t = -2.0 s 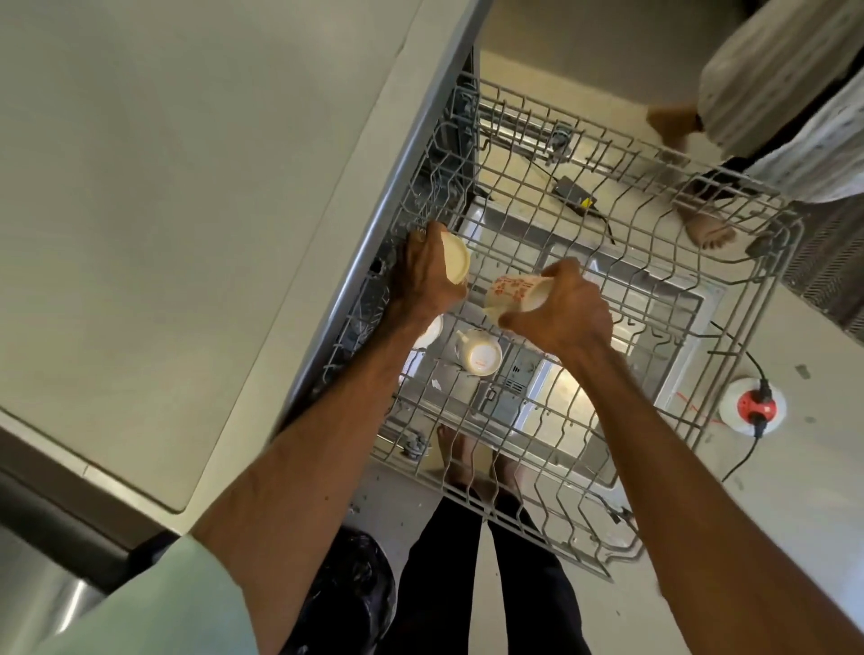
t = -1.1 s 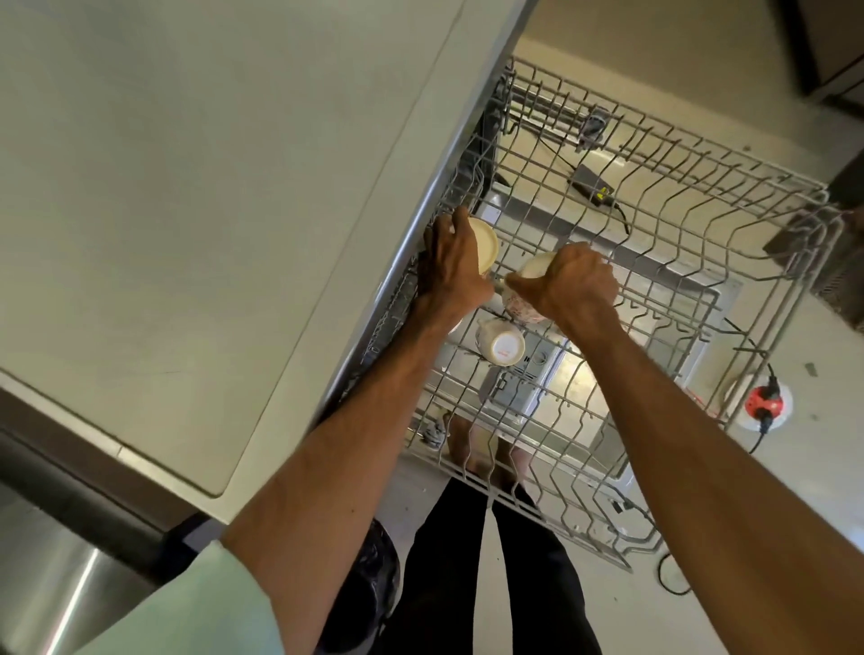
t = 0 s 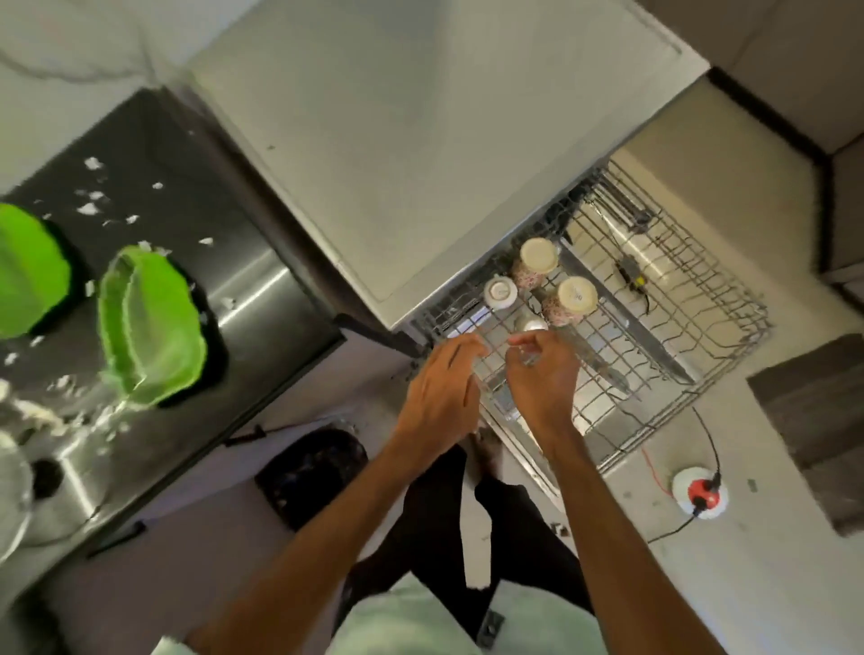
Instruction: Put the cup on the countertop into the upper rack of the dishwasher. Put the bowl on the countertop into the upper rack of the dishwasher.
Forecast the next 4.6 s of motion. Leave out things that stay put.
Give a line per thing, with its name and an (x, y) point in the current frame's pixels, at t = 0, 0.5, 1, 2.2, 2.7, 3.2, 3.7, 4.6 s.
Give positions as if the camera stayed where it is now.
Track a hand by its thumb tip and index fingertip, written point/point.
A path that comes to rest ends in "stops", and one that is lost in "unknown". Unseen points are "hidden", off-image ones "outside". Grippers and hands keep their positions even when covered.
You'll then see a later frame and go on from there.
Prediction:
left hand: (467, 380)/(483, 351) (200, 518)/(192, 479) outside outside outside outside outside outside
right hand: (511, 349)/(509, 341) (253, 428)/(238, 428) outside outside outside outside outside outside

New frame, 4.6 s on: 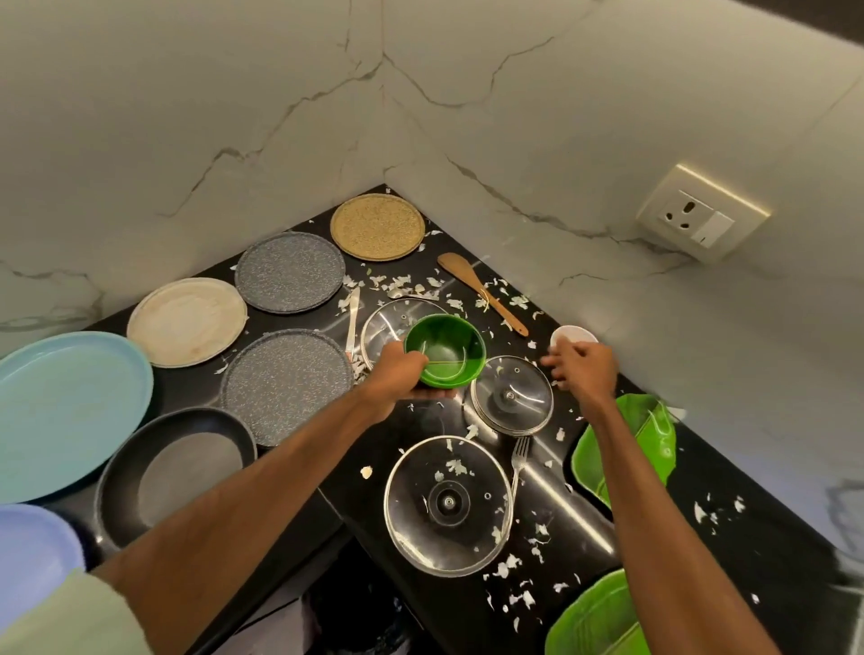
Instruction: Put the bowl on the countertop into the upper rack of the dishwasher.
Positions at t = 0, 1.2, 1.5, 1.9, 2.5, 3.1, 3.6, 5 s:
small round green bowl: (445, 351) (404, 399) (437, 470) (540, 633) outside outside outside outside
small white floral bowl: (572, 342) (552, 415) (563, 539) outside outside outside outside outside
left hand: (426, 364)/(429, 357) (382, 430)/(398, 405) (399, 516)/(437, 499) (530, 597)/(556, 645) outside outside outside outside
right hand: (558, 334)/(548, 356) (522, 452)/(530, 425) (542, 576)/(541, 540) outside outside unknown

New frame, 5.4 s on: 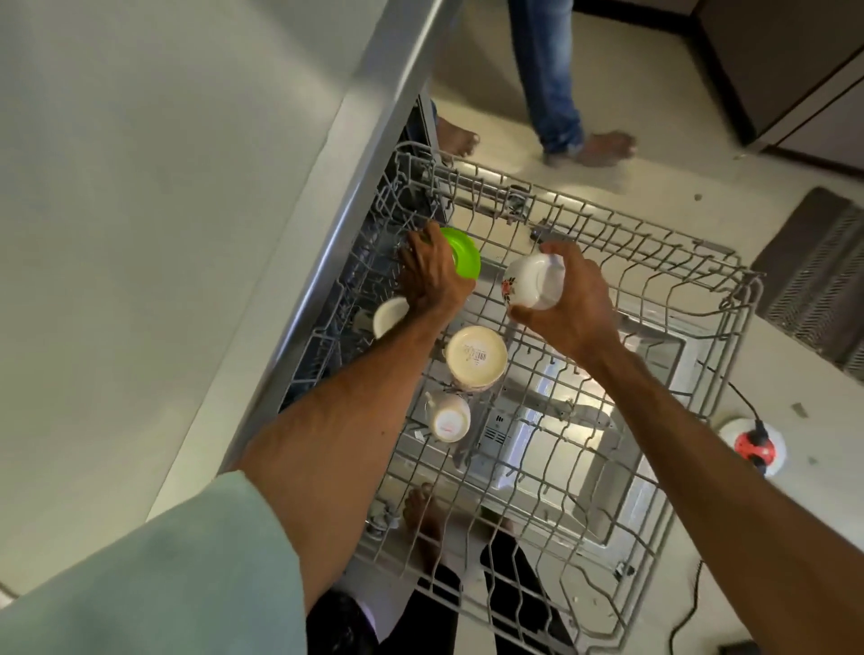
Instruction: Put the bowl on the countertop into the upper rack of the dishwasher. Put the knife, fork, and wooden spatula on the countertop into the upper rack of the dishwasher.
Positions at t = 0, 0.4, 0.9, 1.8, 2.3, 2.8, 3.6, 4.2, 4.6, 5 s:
small round green bowl: (459, 254) (466, 248) (462, 249) (444, 254) (437, 268) (437, 268) hidden hidden hidden hidden
small white floral bowl: (535, 282) (524, 280) (508, 288) (519, 287) (520, 297) (520, 297) hidden hidden hidden hidden
left hand: (476, 285)/(432, 227) (481, 279)/(435, 217) (473, 290)/(432, 219) (461, 332)/(445, 267) (286, 648)/(295, 569) outside unknown
right hand: (508, 312)/(547, 250) (510, 310)/(532, 245) (510, 325)/(509, 259) (524, 334)/(537, 291) (401, 520)/(367, 496) outside unknown

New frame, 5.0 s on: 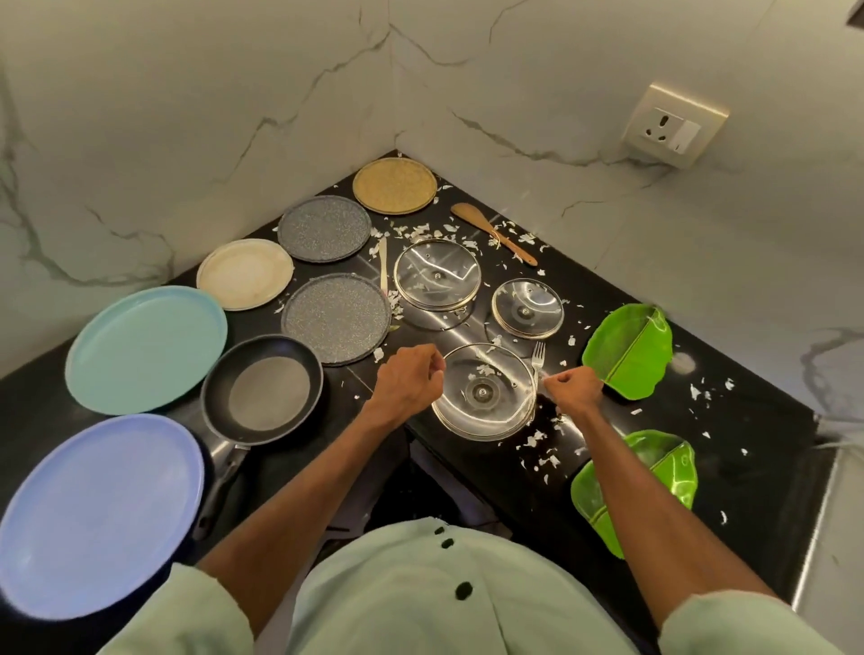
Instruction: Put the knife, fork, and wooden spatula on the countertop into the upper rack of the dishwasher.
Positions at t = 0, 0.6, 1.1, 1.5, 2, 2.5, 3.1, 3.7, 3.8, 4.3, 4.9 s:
metal fork: (536, 377) (534, 379) (533, 362) (435, 320) (359, 335) (359, 314) (344, 299) (330, 282) (329, 280) (335, 283) (340, 288)
left hand: (439, 374)/(443, 370) (442, 368)/(446, 366) (451, 369)/(454, 366) (429, 341)/(418, 319) (363, 345)/(367, 347) (359, 319)/(367, 324) (348, 301)/(356, 307) (332, 284)/(338, 288) (331, 284)/(337, 289) (337, 283)/(342, 289) (341, 289)/(346, 295)
right hand: (550, 386)/(552, 399) (535, 361)/(547, 363) (525, 340)/(527, 336) (438, 300)/(444, 290) (403, 322)/(405, 321) (413, 310)/(416, 310) (386, 262)/(380, 269) (382, 251)/(385, 243) (385, 249)/(387, 242) (385, 242)/(388, 236) (369, 240)/(384, 237)

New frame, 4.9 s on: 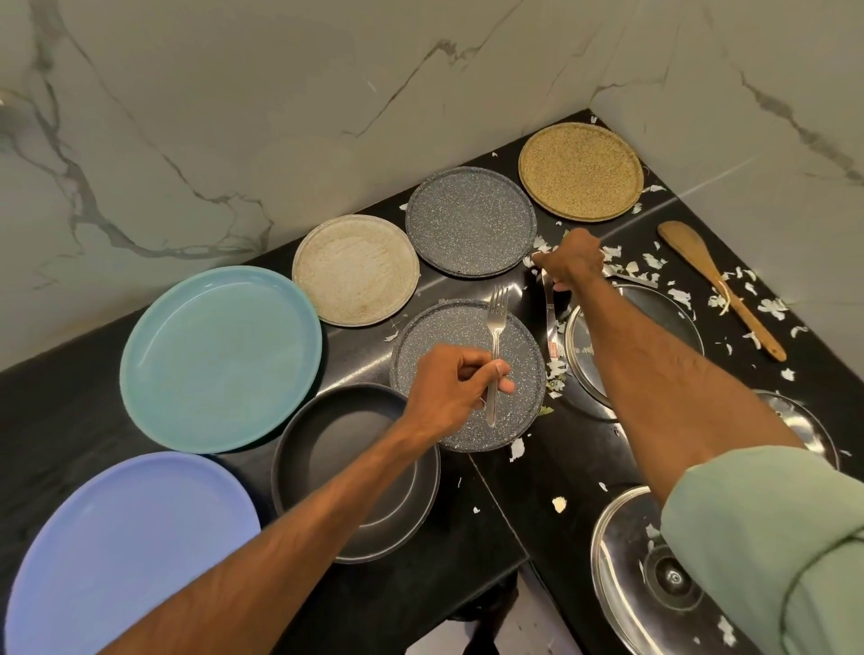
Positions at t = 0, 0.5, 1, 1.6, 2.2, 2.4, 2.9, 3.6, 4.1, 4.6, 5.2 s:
metal fork: (494, 354) (497, 348) (508, 349) (514, 345) (513, 343) (515, 341) (518, 343) (520, 298) (521, 294) stops
metal table knife: (549, 311) (551, 310) (551, 309) (551, 305) (544, 297) (544, 296) (547, 297) (549, 294) (550, 295) (555, 293) (554, 284)
left hand: (502, 366)/(503, 370) (504, 358)/(508, 362) (515, 359)/(518, 363) (521, 355)/(522, 356) (519, 353)/(521, 354) (523, 351)/(525, 352) (527, 353)/(529, 356) (525, 309)/(527, 309) (516, 301)/(507, 300) (517, 295)/(509, 289) (529, 301)/(515, 296)
right hand: (530, 256)/(555, 258) (543, 271)/(556, 267) (545, 268)/(559, 266) (550, 308)/(547, 257) (541, 303)/(545, 253) (542, 309)/(547, 254) (546, 311)/(546, 253) (541, 294)/(562, 270) (540, 297)/(566, 278) (553, 289)/(570, 281) (551, 283)/(561, 282)

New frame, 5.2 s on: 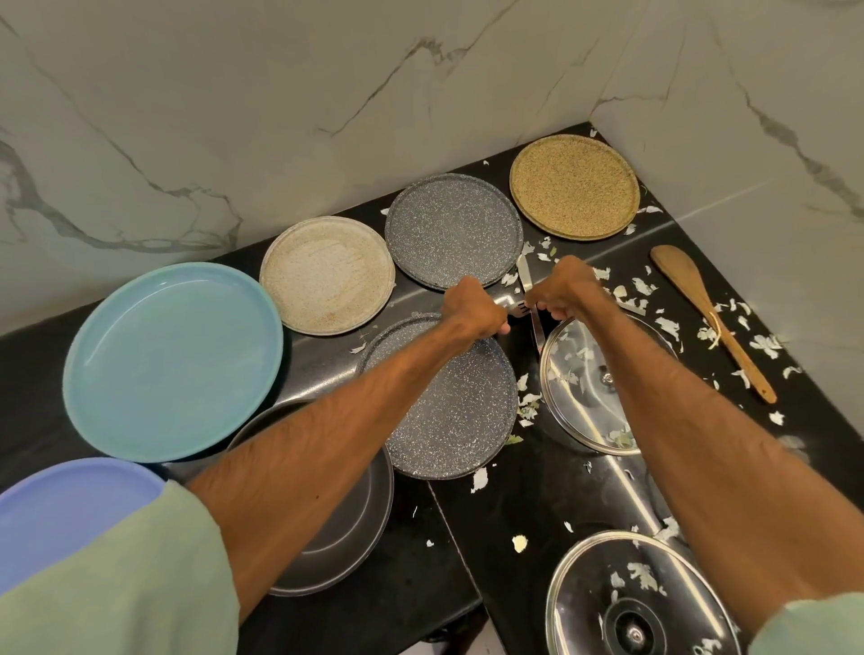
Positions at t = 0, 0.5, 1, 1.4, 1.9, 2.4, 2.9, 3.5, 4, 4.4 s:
metal fork: (505, 309) (501, 304) (475, 283) (476, 409) outside outside outside outside outside outside
metal table knife: (532, 305) (523, 305) (547, 265) (612, 476) outside outside outside outside outside outside
left hand: (506, 321)/(493, 314) (502, 319)/(497, 314) (464, 300)/(473, 301) (455, 437)/(476, 449) outside outside outside outside outside outside
right hand: (532, 303)/(543, 302) (518, 306)/(530, 302) (543, 271)/(541, 261) (609, 479)/(592, 458) outside outside outside outside outside outside

